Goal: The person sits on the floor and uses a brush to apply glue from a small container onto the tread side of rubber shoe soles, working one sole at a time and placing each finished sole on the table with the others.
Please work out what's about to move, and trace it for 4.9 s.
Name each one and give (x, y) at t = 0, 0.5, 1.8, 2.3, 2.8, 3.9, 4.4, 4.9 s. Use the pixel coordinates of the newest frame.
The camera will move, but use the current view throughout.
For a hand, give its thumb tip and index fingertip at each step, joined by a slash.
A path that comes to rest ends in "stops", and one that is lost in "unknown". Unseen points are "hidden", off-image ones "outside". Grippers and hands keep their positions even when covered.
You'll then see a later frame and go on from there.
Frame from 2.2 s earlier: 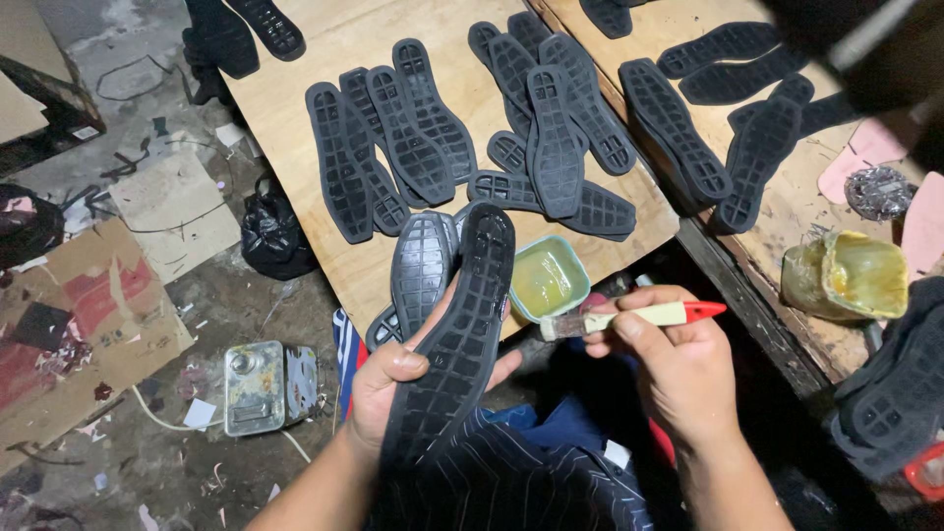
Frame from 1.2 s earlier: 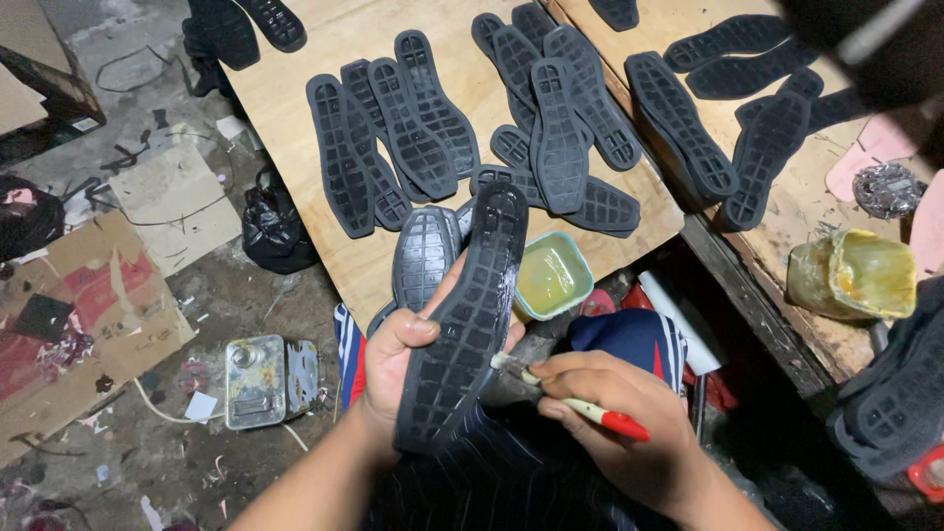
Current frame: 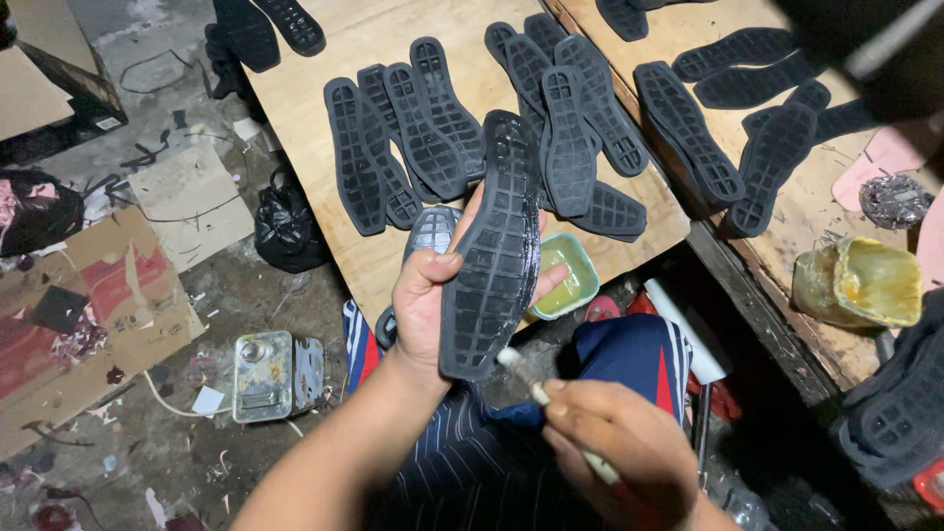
brush with cream and red handle: (568, 425) (569, 421) (596, 289) (605, 297) (586, 353) (576, 331) (525, 423) (552, 368)
black rubber shoe sole: (496, 248) (497, 236) (453, 244) (449, 262) (504, 248) (523, 280) (500, 257) (516, 288)
left hand: (449, 262)/(499, 175) (452, 247)/(495, 159) (404, 247)/(442, 173) (375, 245)/(435, 193) (436, 235)/(486, 185) (435, 251)/(532, 213) (402, 227)/(500, 187) (418, 263)/(527, 225)
right hand: (546, 427)/(550, 405) (557, 428)/(556, 406) (582, 299)/(587, 278) (586, 305)/(594, 287) (566, 363)/(577, 336) (549, 347)/(554, 327) (526, 454)/(527, 434) (529, 359)/(545, 337)

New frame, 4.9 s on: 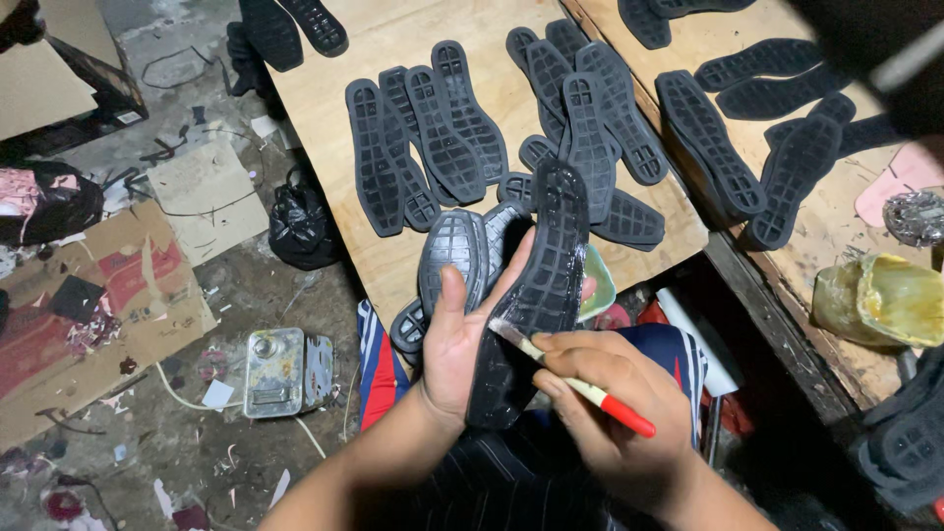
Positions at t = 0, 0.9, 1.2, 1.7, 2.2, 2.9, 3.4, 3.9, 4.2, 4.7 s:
brush with cream and red handle: (572, 378) (596, 285) (638, 324) (624, 321) (598, 361) (672, 288) (653, 311) (527, 429) (537, 428) (553, 412)
black rubber shoe sole: (535, 295) (447, 321) (462, 324) (517, 347) (511, 356) (493, 376) (492, 372) (513, 290) (508, 274) (503, 262)
left hand: (439, 266)/(547, 232) (308, 289)/(452, 228) (384, 272)/(484, 243) (463, 306)/(538, 269) (449, 298)/(540, 278) (425, 326)/(539, 309) (423, 336)/(536, 306) (430, 230)/(526, 204) (422, 217)/(519, 179) (420, 205)/(518, 173)
right hand: (549, 368)/(567, 346) (587, 292)/(593, 274) (645, 311)/(622, 308) (595, 326)/(600, 303) (563, 365)/(570, 345) (645, 288)/(652, 272) (619, 315)/(621, 297) (522, 430)/(512, 414) (514, 420)/(521, 401) (525, 412)/(530, 395)

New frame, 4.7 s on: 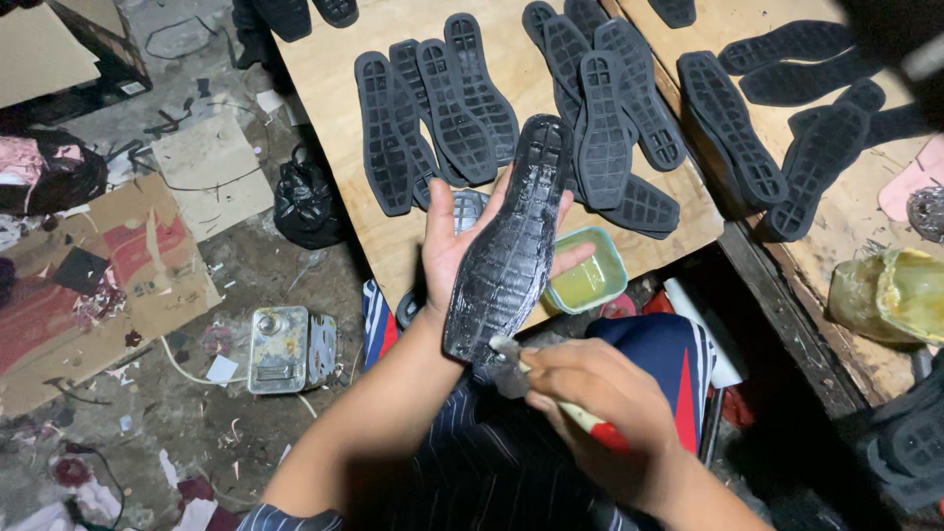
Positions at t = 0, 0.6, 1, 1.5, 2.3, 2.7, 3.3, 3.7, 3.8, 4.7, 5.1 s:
brush with cream and red handle: (561, 398) (529, 417) (607, 276) (621, 321) (587, 419) (592, 403) (636, 375) (663, 446) (686, 448) (693, 294) (724, 292)
black rubber shoe sole: (513, 245) (522, 233) (492, 244) (486, 232) (528, 239) (525, 230) (508, 273) (478, 273) (473, 288) (483, 364) (466, 377)
left hand: (430, 184)/(533, 153) (435, 191)/(534, 155) (407, 202)/(500, 162) (402, 198)/(494, 158) (438, 200)/(530, 156) (425, 198)/(524, 153) (407, 219)/(533, 196) (352, 238)/(495, 199) (338, 239)/(495, 194) (423, 268)/(547, 270) (420, 285)/(543, 296)
right hand: (532, 398)/(538, 381) (529, 432)/(507, 411) (596, 284)/(599, 265) (607, 335)/(611, 310) (542, 415)/(547, 389) (562, 405)/(571, 389) (591, 359)/(603, 334) (591, 443)/(596, 417) (624, 433)/(630, 411) (645, 292)/(652, 279) (671, 290)/(678, 277)

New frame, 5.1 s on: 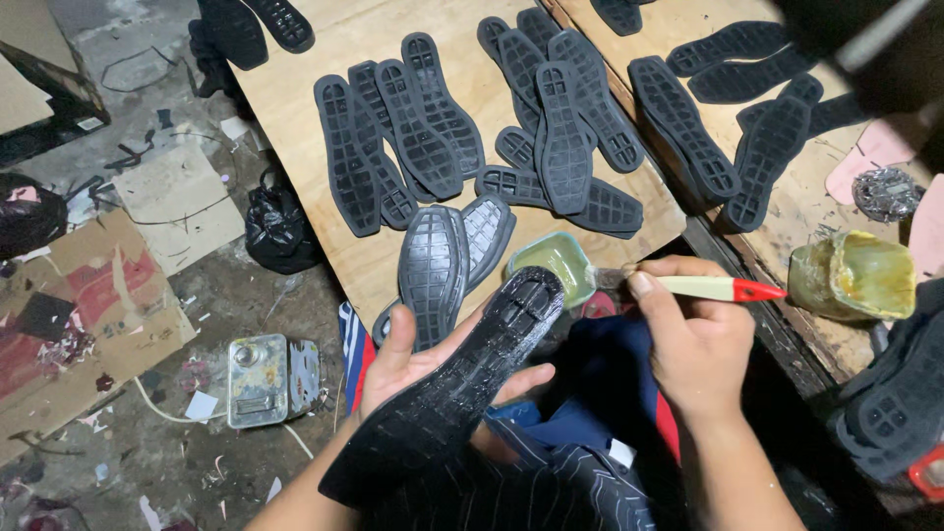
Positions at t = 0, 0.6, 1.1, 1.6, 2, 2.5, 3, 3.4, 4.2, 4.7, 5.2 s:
brush with cream and red handle: (687, 286) (684, 280) (656, 301) (556, 386) (524, 394) (615, 366) (680, 362) (676, 354) (686, 323) (670, 314) (671, 313)
black rubber shoe sole: (447, 391) (453, 402) (464, 395) (481, 348) (455, 322) (383, 345) (397, 235) (393, 267) (379, 230) outside (369, 79)
left hand: (393, 303)/(517, 304) (410, 317)/(529, 311) (416, 312)/(520, 304) (418, 274)/(518, 251) (364, 257)/(471, 221) (270, 285)/(352, 234) (299, 183)/(335, 139) (287, 279)/(294, 257) (348, 303)/(366, 251) (359, 1)/outside (290, 108)/(316, 77)
right hand: (638, 288)/(644, 275) (636, 280)/(644, 268) (612, 297)/(622, 279) (517, 374)/(520, 347) (489, 382)/(487, 355) (580, 378)/(571, 348) (647, 370)/(642, 342) (645, 359)/(640, 335) (682, 306)/(661, 296) (653, 268)/(628, 267) (659, 265)/(633, 263)

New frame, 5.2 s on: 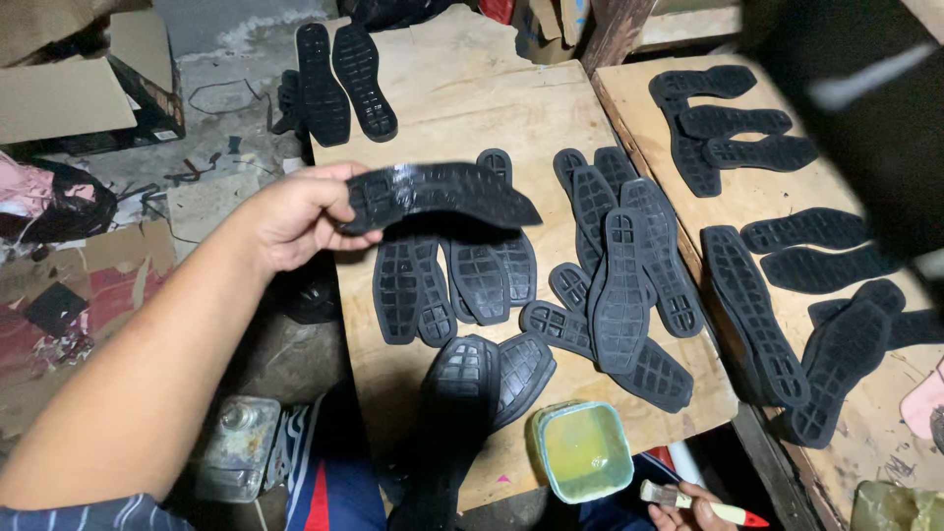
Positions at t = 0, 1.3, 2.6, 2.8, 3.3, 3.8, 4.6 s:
black rubber shoe sole: (440, 192) (447, 152) (417, 83) (415, 74) (413, 77) (417, 109) (417, 109)
left hand: (355, 208)/(389, 180) (414, 105)/(380, 86) (419, 107)/(403, 98) (421, 96)/(406, 93) (431, 108)/(421, 118) (473, 249)/(469, 226) (416, 406)/(423, 390)
right hand: (699, 448)/(668, 430) (682, 449)/(648, 433) (678, 433)/(650, 425) (677, 443)/(651, 434) (676, 431)/(650, 421) (700, 463)/(670, 440) (679, 495)/(675, 471)

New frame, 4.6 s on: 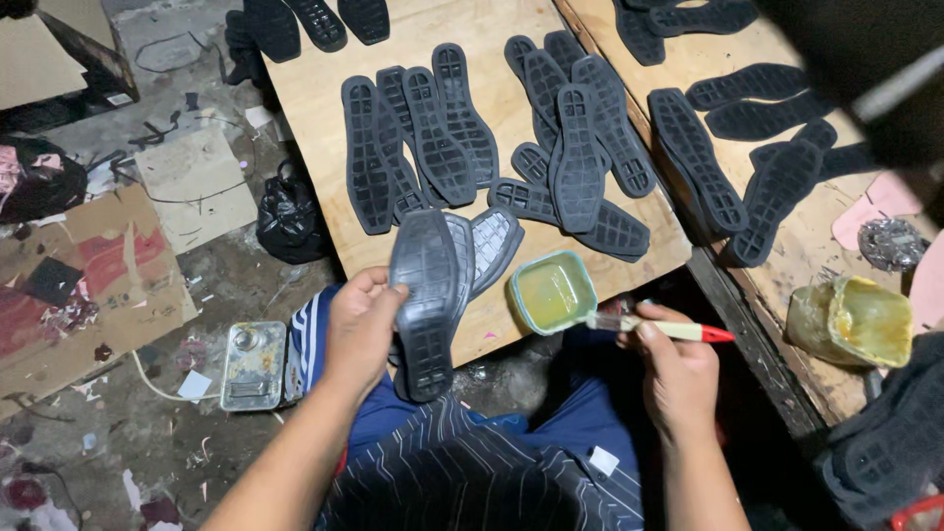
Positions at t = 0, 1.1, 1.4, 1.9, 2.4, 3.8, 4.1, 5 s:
brush with cream and red handle: (661, 327) (638, 335) (608, 328) (598, 332) (602, 292) (622, 318) (610, 317) (586, 342)
black rubber shoe sole: (425, 304) (454, 373) (475, 376) (471, 381) (438, 371) (460, 383) (463, 386) (457, 374)
left hand: (404, 286)/(409, 274) (434, 344)/(471, 286) (468, 353)/(507, 298) (459, 367)/(495, 309) (406, 331)/(472, 307) (445, 383)/(499, 303) (444, 386)/(501, 307) (435, 363)/(481, 284)
right hand: (643, 329)/(640, 312) (612, 337)/(613, 324) (574, 338)/(589, 317) (568, 324)/(576, 308) (577, 295)/(581, 285) (597, 316)/(606, 302) (589, 317)/(601, 305) (569, 342)/(576, 327)

